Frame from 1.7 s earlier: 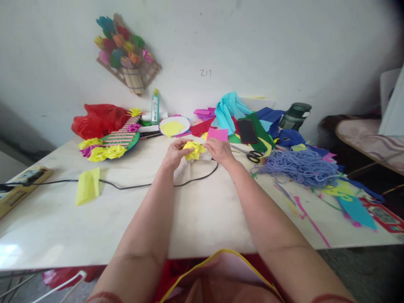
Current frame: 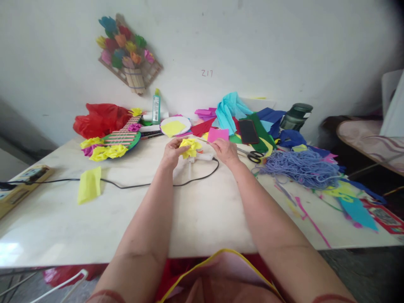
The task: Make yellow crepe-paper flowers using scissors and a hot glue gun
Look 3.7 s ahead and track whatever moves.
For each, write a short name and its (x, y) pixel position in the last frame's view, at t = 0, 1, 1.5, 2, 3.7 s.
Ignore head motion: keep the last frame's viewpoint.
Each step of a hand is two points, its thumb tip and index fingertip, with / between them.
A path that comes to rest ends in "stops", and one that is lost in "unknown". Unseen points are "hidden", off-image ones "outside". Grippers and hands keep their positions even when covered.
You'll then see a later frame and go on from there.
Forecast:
white hot glue gun: (203, 156) (197, 157) (205, 148) (211, 140) (206, 145)
left hand: (191, 147)/(188, 139) (185, 144)/(181, 137) (184, 143)/(179, 137) (188, 145)/(182, 139) (191, 145)/(185, 139)
right hand: (211, 143)/(212, 146) (203, 160)/(199, 151) (207, 152)/(208, 149) (207, 149)/(208, 148) (205, 153)/(204, 145)

